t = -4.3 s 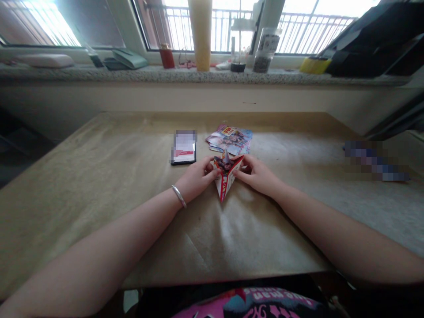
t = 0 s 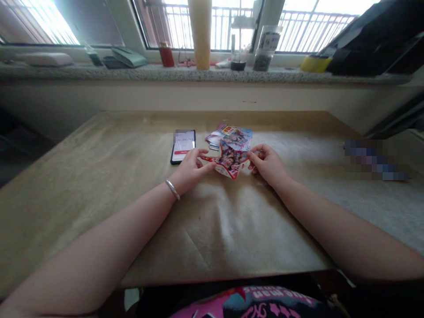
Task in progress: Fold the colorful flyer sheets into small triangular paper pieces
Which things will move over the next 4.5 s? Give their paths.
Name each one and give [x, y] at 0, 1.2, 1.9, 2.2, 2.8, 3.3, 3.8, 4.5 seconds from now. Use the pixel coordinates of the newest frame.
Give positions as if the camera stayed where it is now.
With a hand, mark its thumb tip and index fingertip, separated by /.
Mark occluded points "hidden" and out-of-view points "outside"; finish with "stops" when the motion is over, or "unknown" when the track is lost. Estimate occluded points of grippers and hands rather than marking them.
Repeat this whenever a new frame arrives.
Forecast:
left hand: [215, 164]/[208, 154] [215, 171]/[214, 160] [208, 163]/[207, 161] [207, 164]/[205, 160] [211, 167]/[212, 158] [215, 169]/[214, 156] [218, 167]/[215, 155] [222, 168]/[219, 144]
right hand: [245, 153]/[250, 154] [239, 165]/[236, 160] [243, 164]/[246, 163] [244, 165]/[247, 163] [242, 162]/[241, 158] [236, 169]/[233, 163] [235, 168]/[234, 157] [236, 159]/[235, 161]

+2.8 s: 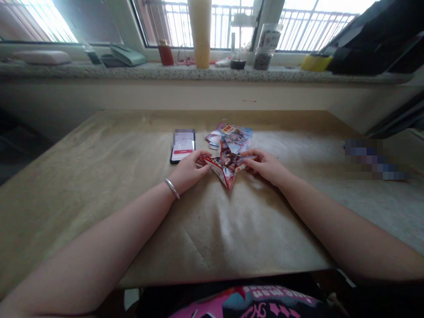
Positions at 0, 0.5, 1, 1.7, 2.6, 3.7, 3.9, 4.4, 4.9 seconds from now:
left hand: [211, 166]/[211, 158] [214, 169]/[213, 156] [217, 166]/[215, 155] [221, 167]/[218, 143] [221, 167]/[222, 164] [222, 163]/[218, 161] [221, 161]/[216, 161] [222, 161]/[214, 162] [224, 164]/[216, 157]
right hand: [242, 161]/[240, 157] [236, 169]/[233, 163] [235, 168]/[233, 156] [235, 159]/[235, 161] [237, 164]/[232, 160] [231, 162]/[232, 165] [231, 161]/[235, 164] [231, 161]/[237, 163] [227, 165]/[233, 163]

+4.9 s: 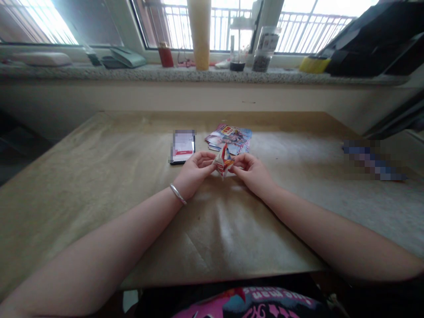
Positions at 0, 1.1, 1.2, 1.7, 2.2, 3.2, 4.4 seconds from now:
left hand: [223, 166]/[215, 159] [223, 165]/[218, 160] [223, 165]/[218, 160] [223, 164]/[218, 160] [222, 163]/[218, 158] [227, 170]/[222, 168] [226, 170]/[220, 173]
right hand: [227, 167]/[233, 164] [225, 164]/[223, 160] [225, 165]/[224, 162] [226, 164]/[225, 162] [228, 163]/[231, 160] [223, 170]/[228, 160] [222, 175]/[224, 165]

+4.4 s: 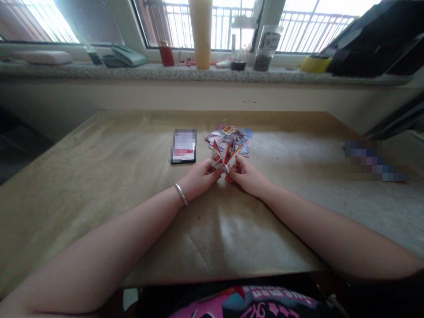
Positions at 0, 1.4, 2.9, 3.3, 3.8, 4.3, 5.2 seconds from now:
folded colorful flyer sheet: [225, 157] [221, 163] [222, 169] [221, 170] [222, 172] [222, 171] [219, 166]
left hand: [226, 169]/[221, 172] [221, 161]/[216, 161] [225, 164]/[218, 164] [223, 166]/[220, 165] [223, 166]/[220, 167] [224, 169]/[220, 165] [220, 178]/[221, 170]
right hand: [223, 174]/[225, 164] [221, 162]/[226, 165] [223, 164]/[227, 165] [222, 167]/[225, 167] [224, 168]/[226, 166] [223, 171]/[225, 164] [219, 179]/[219, 168]

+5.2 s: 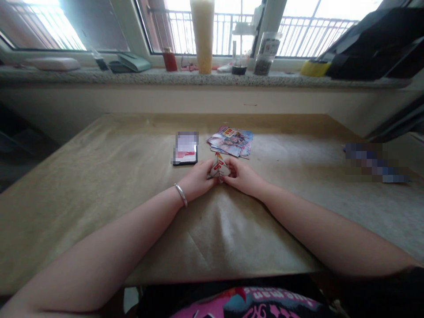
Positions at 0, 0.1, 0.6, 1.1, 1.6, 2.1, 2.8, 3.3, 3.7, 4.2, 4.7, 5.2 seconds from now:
left hand: [221, 179]/[222, 171] [222, 176]/[221, 169] [222, 173]/[221, 166] [221, 172]/[221, 168] [221, 171]/[222, 170] [225, 168]/[220, 169] [225, 165]/[219, 167] [227, 172]/[224, 165] [220, 169]/[222, 162] [219, 168]/[220, 158] [219, 176]/[222, 160] [220, 177]/[222, 175]
right hand: [220, 180]/[220, 169] [221, 178]/[221, 167] [220, 174]/[223, 164] [220, 177]/[220, 166] [222, 173]/[219, 167] [220, 167]/[222, 168] [221, 165]/[227, 167] [222, 162]/[228, 163] [222, 165]/[224, 161] [222, 170]/[216, 158] [228, 169]/[222, 167] [219, 180]/[222, 171]

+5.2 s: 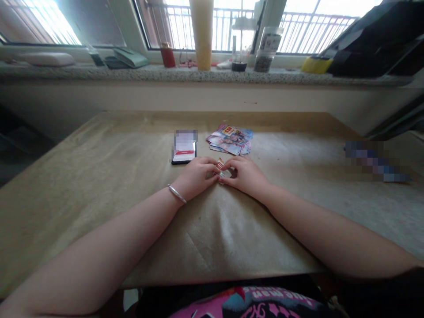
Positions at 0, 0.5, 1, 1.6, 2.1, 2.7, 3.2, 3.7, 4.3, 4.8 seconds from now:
left hand: [220, 177]/[222, 175] [218, 177]/[220, 177] [216, 177]/[217, 178] [212, 177]/[219, 178] [210, 175]/[220, 177] [208, 176]/[222, 175] [212, 178]/[224, 171] [207, 175]/[218, 176] [215, 180]/[227, 181] [217, 177]/[220, 177]
right hand: [219, 180]/[222, 171] [221, 183]/[223, 170] [225, 184]/[221, 187] [228, 182]/[221, 183] [229, 180]/[220, 175] [227, 168]/[221, 161] [229, 173]/[224, 172] [236, 175]/[231, 178] [233, 181]/[228, 170] [232, 180]/[227, 175]

